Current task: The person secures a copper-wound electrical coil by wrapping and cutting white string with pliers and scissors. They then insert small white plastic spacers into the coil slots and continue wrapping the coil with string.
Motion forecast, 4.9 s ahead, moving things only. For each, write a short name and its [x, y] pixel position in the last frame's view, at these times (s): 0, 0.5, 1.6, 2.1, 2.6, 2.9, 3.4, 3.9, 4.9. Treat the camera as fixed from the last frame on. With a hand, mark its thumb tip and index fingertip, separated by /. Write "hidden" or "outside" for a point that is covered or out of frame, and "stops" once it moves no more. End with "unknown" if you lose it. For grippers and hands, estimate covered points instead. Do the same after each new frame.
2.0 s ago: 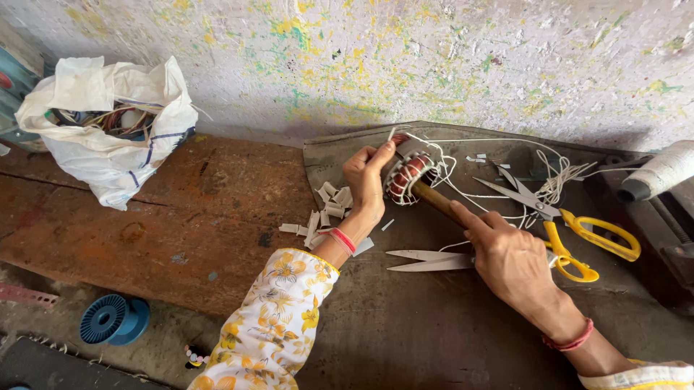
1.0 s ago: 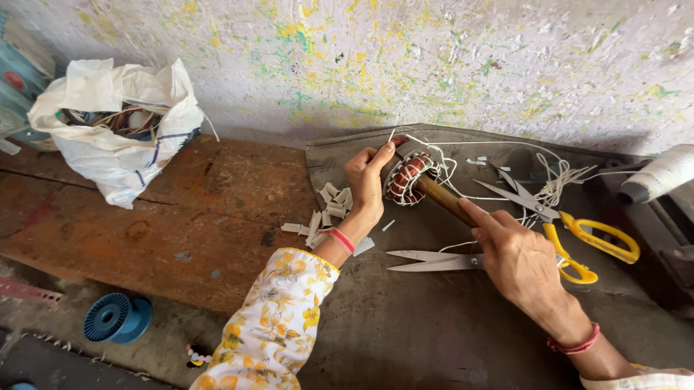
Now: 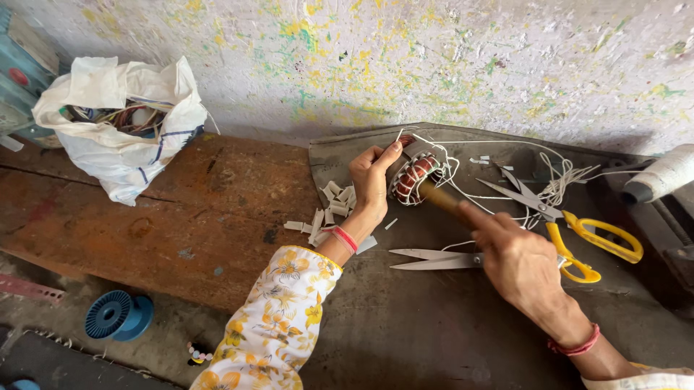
small hammer with wooden handle: [488, 225] [481, 229] [473, 234] [454, 251] [461, 246] [537, 259] [487, 226] [477, 224] [482, 222]
right hand: [476, 234]/[465, 200] [474, 236]/[464, 204] [465, 241]/[463, 207] [459, 241]/[454, 215] [473, 259]/[448, 246] [511, 260]/[513, 232] [473, 243]/[482, 208] [466, 235]/[464, 203] [472, 231]/[471, 198]

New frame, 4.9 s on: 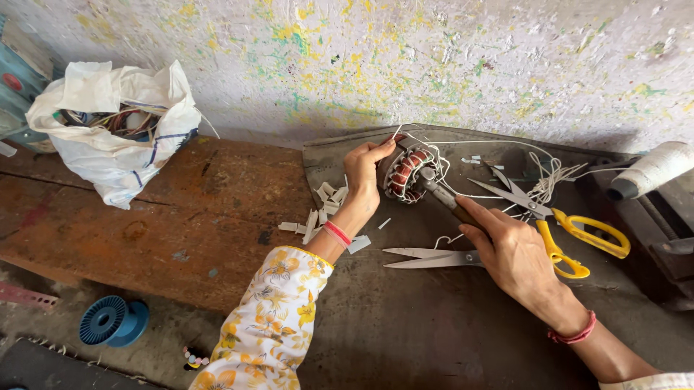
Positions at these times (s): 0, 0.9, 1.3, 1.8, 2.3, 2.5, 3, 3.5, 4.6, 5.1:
copper-wound stator coil laced with white string: [408, 169] [412, 170] [412, 169] [419, 170] [411, 166] [413, 165] [415, 165] [428, 165] [485, 164] [474, 166]
small hammer with wooden handle: [475, 220] [493, 237] [484, 232] [487, 231] [481, 232] [482, 229] [477, 235] [461, 231] [413, 206] [411, 214]
left hand: [391, 144]/[387, 152] [391, 145]/[387, 154] [396, 141]/[393, 148] [411, 143]/[403, 137] [475, 261]/[461, 233] [472, 253]/[456, 233] [472, 249]/[460, 238] [455, 243]/[443, 235] [405, 219]/[403, 199] [409, 223]/[411, 197]
right hand: [465, 229]/[463, 196] [493, 249]/[472, 233] [516, 239]/[485, 219] [512, 233]/[499, 218] [486, 214]/[486, 169] [435, 200]/[422, 117] [432, 194]/[408, 118] [431, 181]/[445, 113] [480, 178]/[507, 116] [524, 207]/[558, 143]

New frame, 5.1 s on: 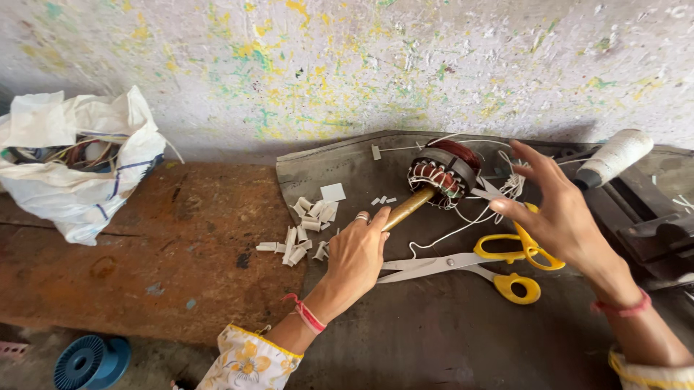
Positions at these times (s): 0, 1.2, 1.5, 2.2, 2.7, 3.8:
red-handled pliers: hidden hidden hidden [627, 309] [461, 233] [460, 257]

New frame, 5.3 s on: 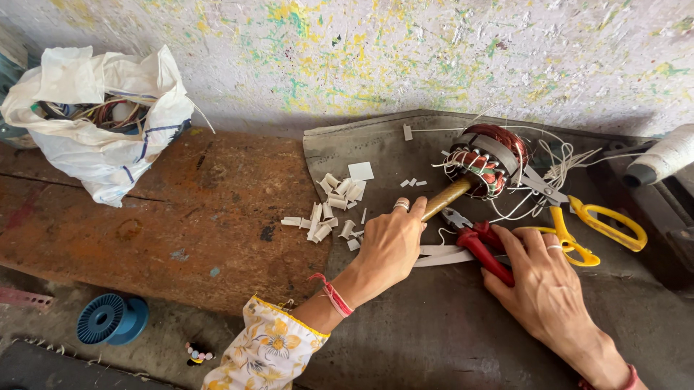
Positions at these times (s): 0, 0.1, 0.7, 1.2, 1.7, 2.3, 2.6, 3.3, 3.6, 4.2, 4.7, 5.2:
red-handled pliers: [491, 248] [492, 246] [493, 221] [492, 252] [492, 252] [492, 252] [492, 252] [504, 224] [492, 250] stops
right hand: [487, 274]/[500, 224] [490, 271]/[502, 224] [487, 255]/[502, 203] [498, 194]/[526, 119] [488, 173]/[503, 99] [509, 177]/[527, 145] [473, 271]/[490, 218] [489, 250]/[492, 210] [481, 264]/[489, 217] [485, 183]/[503, 103] [474, 172]/[493, 92] [478, 266]/[494, 216]

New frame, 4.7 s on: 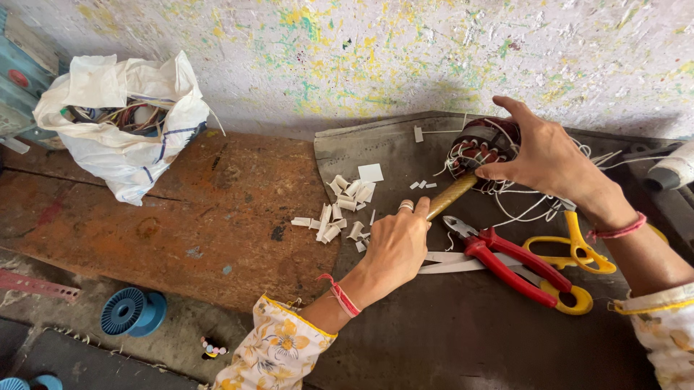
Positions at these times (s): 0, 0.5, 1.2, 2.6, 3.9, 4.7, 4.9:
copper-wound stator coil laced with white string: [486, 153] [487, 160] [487, 160] [489, 155] [496, 162] stops
red-handled pliers: [502, 258] [501, 256] [495, 227] [499, 257] [506, 240] [502, 258] [500, 256]
right hand: [481, 174]/[501, 95] [484, 269]/[501, 219] [478, 239]/[478, 200] [486, 175]/[494, 97] [503, 264]/[507, 214] [500, 279]/[498, 234] [497, 272]/[499, 228]

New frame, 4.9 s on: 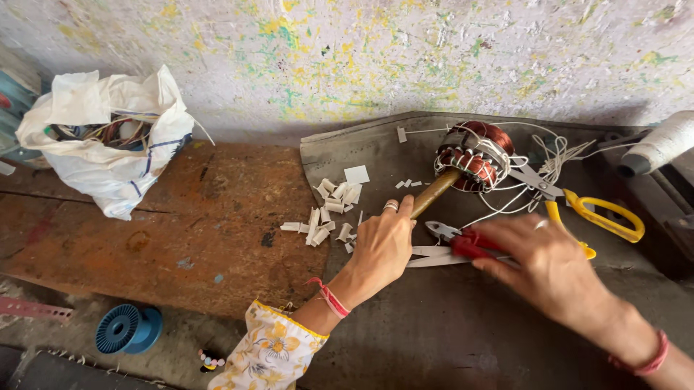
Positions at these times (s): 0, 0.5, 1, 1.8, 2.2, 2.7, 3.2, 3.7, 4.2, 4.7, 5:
red-handled pliers: [484, 248] [487, 250] [487, 250] [479, 253] [487, 220] [486, 214] [483, 250] stops
right hand: [481, 263]/[480, 220] [478, 184]/[488, 110] [473, 174]/[471, 103] [480, 277]/[483, 226] [484, 235]/[483, 190] [484, 236]/[479, 195] [492, 257]/[495, 202] [477, 187]/[489, 106] [475, 174]/[483, 100] [507, 174]/[523, 139] [477, 283]/[485, 229]

